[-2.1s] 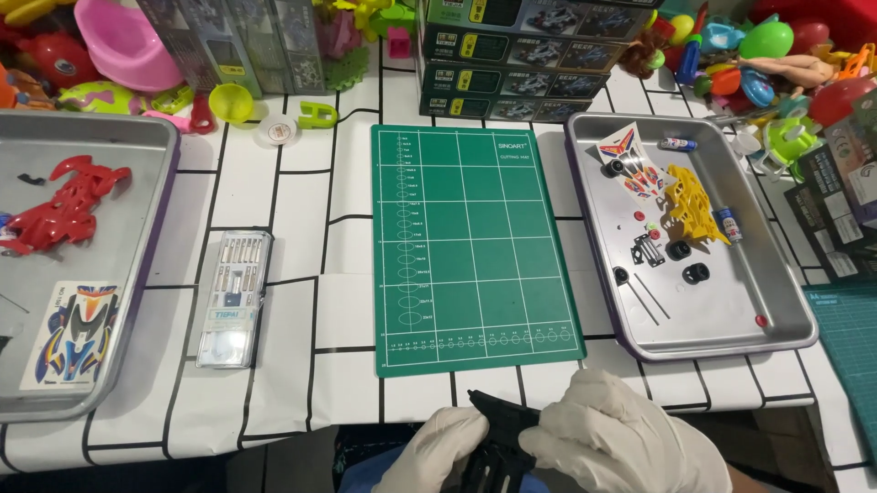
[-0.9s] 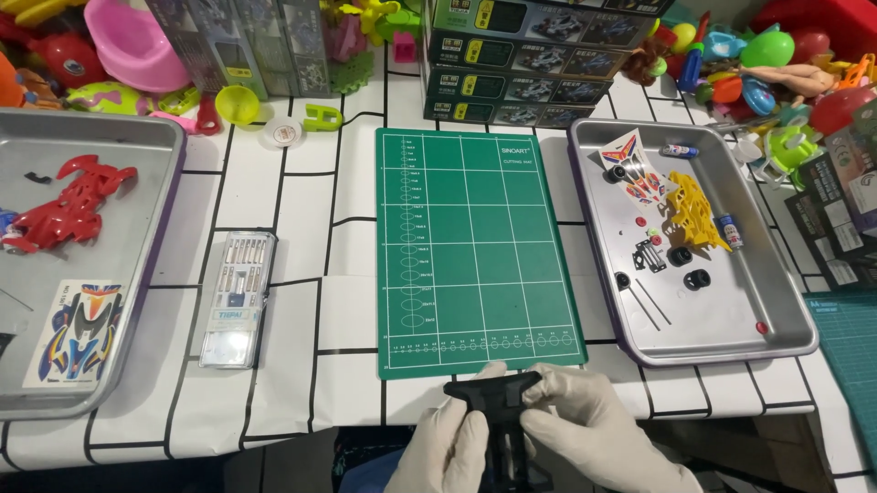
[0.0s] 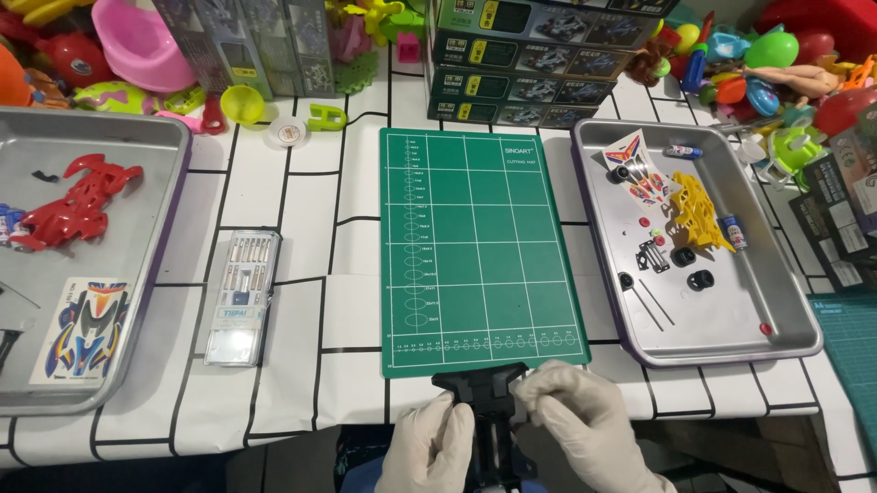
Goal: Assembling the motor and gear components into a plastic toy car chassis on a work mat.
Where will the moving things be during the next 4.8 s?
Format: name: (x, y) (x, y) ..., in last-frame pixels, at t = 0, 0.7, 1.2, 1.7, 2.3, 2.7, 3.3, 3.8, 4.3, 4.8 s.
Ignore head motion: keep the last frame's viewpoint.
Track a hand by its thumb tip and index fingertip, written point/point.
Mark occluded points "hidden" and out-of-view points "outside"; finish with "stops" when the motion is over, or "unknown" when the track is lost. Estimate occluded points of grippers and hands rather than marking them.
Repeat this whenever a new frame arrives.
left hand: (462, 404)/(441, 443) (469, 402)/(452, 444) (471, 409)/(486, 366) (479, 417)/(479, 427) (477, 417)/(473, 420) (484, 421)/(478, 436) (475, 419)/(454, 456) (478, 424)/(474, 445) (479, 419)/(465, 454) (459, 399)/(445, 398)
right hand: (532, 397)/(533, 405) (498, 422)/(500, 411) (515, 420)/(511, 392) (500, 420)/(507, 416) (502, 426)/(507, 412) (504, 431)/(492, 414) (516, 436)/(527, 424) (500, 431)/(493, 417) (505, 431)/(506, 421) (515, 418)/(516, 398)

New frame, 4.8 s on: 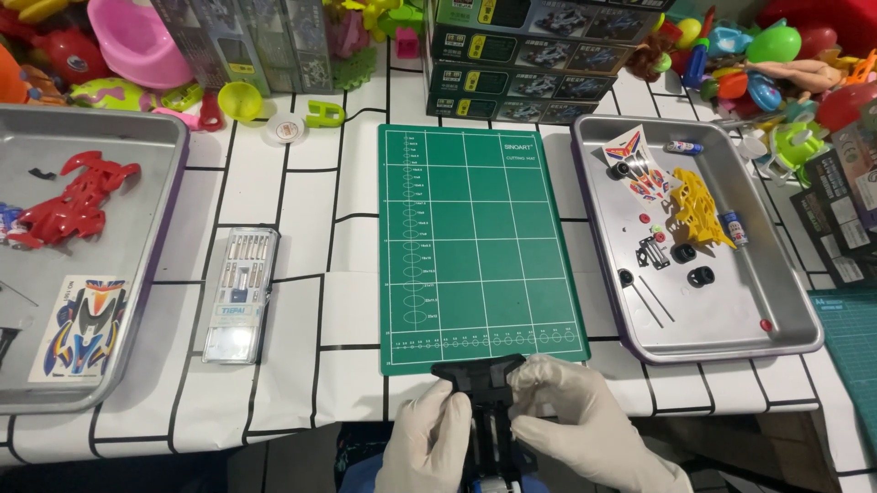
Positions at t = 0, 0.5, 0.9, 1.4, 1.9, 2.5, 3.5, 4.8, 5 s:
black toy car chassis with motor: (491, 427) (485, 424) (481, 419) (480, 418) (478, 415) (479, 414) (481, 412) (488, 421) (487, 420)
left hand: (459, 399)/(445, 398) (462, 392)/(435, 433) (458, 389)/(441, 396) (453, 384)/(440, 373) (449, 385)/(434, 374) (459, 389)/(443, 431) (459, 392)/(456, 431) (467, 379)/(446, 425) (465, 381)/(440, 424)
right hand: (515, 417)/(516, 398) (509, 407)/(497, 395) (509, 431)/(489, 400) (505, 460)/(485, 396) (513, 454)/(498, 400) (499, 437)/(488, 389) (500, 442)/(486, 395) (494, 396)/(489, 384) (495, 396)/(490, 384)

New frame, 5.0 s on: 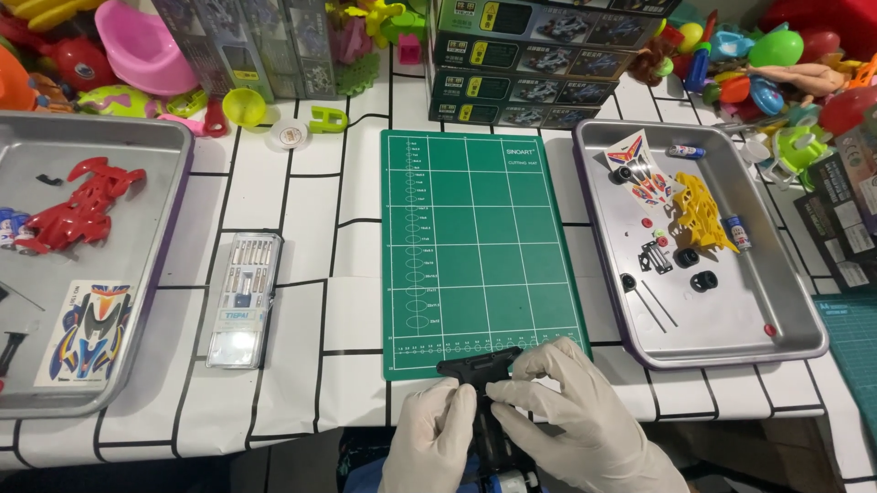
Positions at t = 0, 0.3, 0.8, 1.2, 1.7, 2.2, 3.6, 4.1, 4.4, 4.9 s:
black toy car chassis with motor: (488, 425) (489, 425) (490, 425) (491, 425) (492, 426) (497, 423) (488, 416) (482, 408) (486, 404) (497, 415)
left hand: (466, 385)/(440, 428) (466, 384)/(443, 429) (467, 383)/(442, 427) (469, 383)/(444, 427) (468, 383)/(442, 426) (465, 384)/(440, 425) (457, 379)/(437, 430) (449, 356)/(427, 405) (456, 355)/(426, 396) (472, 374)/(437, 414)
right hand: (496, 400)/(490, 389) (498, 402)/(490, 389) (503, 399)/(494, 386) (505, 395)/(493, 385) (507, 396)/(493, 384) (545, 388)/(508, 383) (551, 386)/(524, 377) (546, 421)/(538, 385) outside/(543, 422) (516, 371)/(510, 340)

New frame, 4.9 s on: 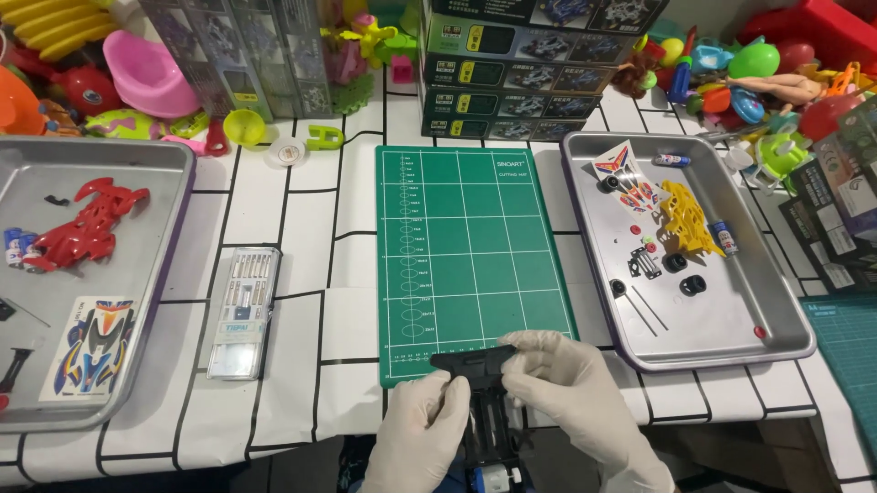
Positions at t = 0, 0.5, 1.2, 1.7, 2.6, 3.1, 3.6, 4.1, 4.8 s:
black toy car chassis with motor: (488, 419) (491, 420) (487, 407) (486, 401) (481, 363) (473, 361) (472, 364) (485, 356) (478, 363)
left hand: (463, 380)/(429, 419) (463, 381)/(433, 418) (457, 361)/(427, 409) (459, 356)/(426, 402) (452, 328)/(445, 331) (447, 333)/(430, 322) (448, 332)/(431, 320) (452, 325)/(444, 358) (450, 325)/(427, 361)
right hand: (504, 375)/(500, 346) (502, 376)/(503, 350) (503, 367)/(515, 356) (503, 361)/(523, 395) (722, 288)/(725, 267) (708, 287)/(680, 272) (674, 307)/(667, 297) (676, 310)/(687, 324) (687, 312)/(672, 299)

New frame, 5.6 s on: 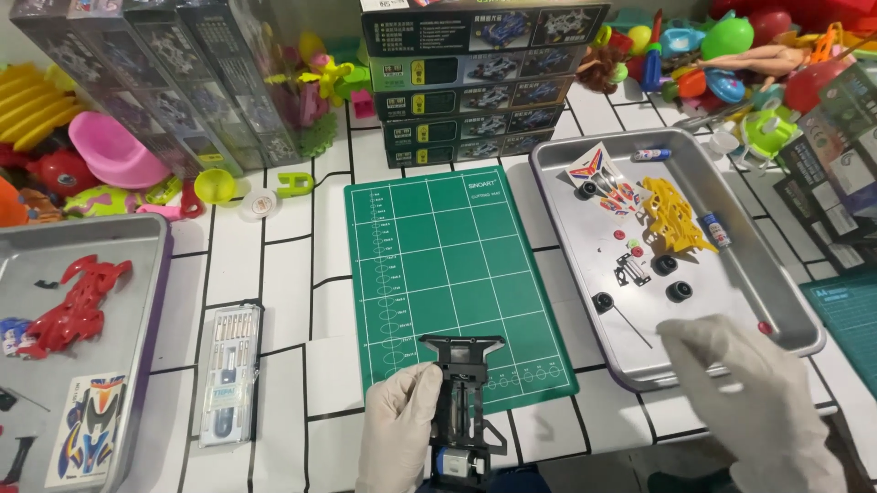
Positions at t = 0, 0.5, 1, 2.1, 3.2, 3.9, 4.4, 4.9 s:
black toy car chassis with motor: (460, 414) (459, 415) (459, 413) (438, 347) (440, 339) stops
thin metal axle rod: (647, 327) (518, 381) (520, 377) (630, 296) (641, 295) (653, 293) stops
small green gear: (630, 244) (630, 244) (630, 244) (630, 244) (630, 244) (636, 237) (575, 368) (511, 427)
left hand: (436, 367)/(408, 413) (433, 369)/(405, 417) (435, 367)/(404, 412) (396, 362)/(401, 376) (440, 440)/(458, 404) unknown
right hand: (672, 344)/(667, 340) (545, 384)/(541, 383) (551, 383)/(549, 379) (668, 304)/(662, 301) (676, 310)/(668, 313) (662, 245)/(653, 251) (586, 376)/(578, 369) (520, 439)/(522, 430)

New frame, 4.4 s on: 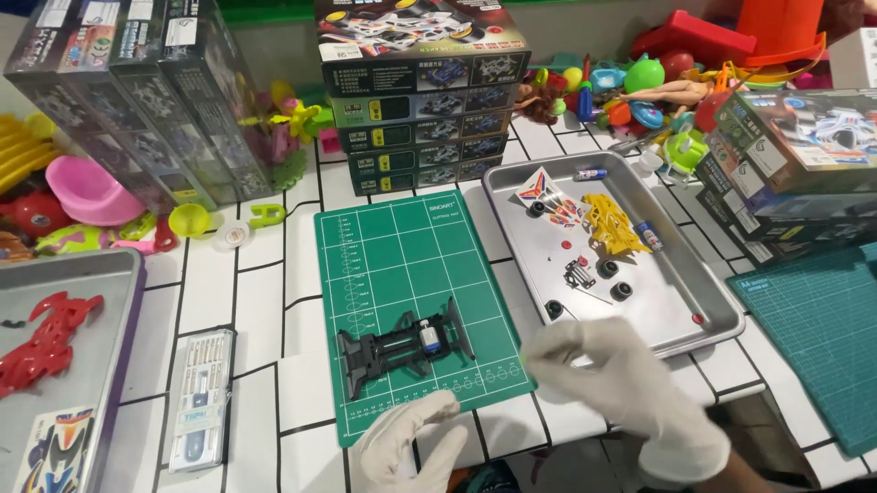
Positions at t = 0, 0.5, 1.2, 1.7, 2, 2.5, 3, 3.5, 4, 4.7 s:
black toy car chassis with motor: (403, 346) (403, 346) (405, 351) (406, 364) (417, 380) (431, 380) (445, 375) stops
small green gear: (525, 362) (465, 418) (431, 314) (423, 326) (423, 336) (423, 348) (432, 343) hidden hidden hidden
left hand: (464, 431)/(455, 396) (457, 421)/(467, 419) (396, 404)/(361, 329) (396, 410)/(367, 343) (374, 387)/(376, 372) (395, 395)/(397, 393) (431, 434)/(411, 423) (385, 370)/(429, 323) (406, 356)/(423, 337) (413, 359)/(429, 340)
right hand: (529, 363)/(522, 357) (473, 423)/(474, 415) (439, 312)/(435, 314) (435, 326)/(440, 330) (437, 330)/(444, 344) (461, 307)/(453, 302) (466, 422)/(467, 371) (476, 432)/(465, 376) (481, 433)/(469, 378) (598, 318)/(592, 292)

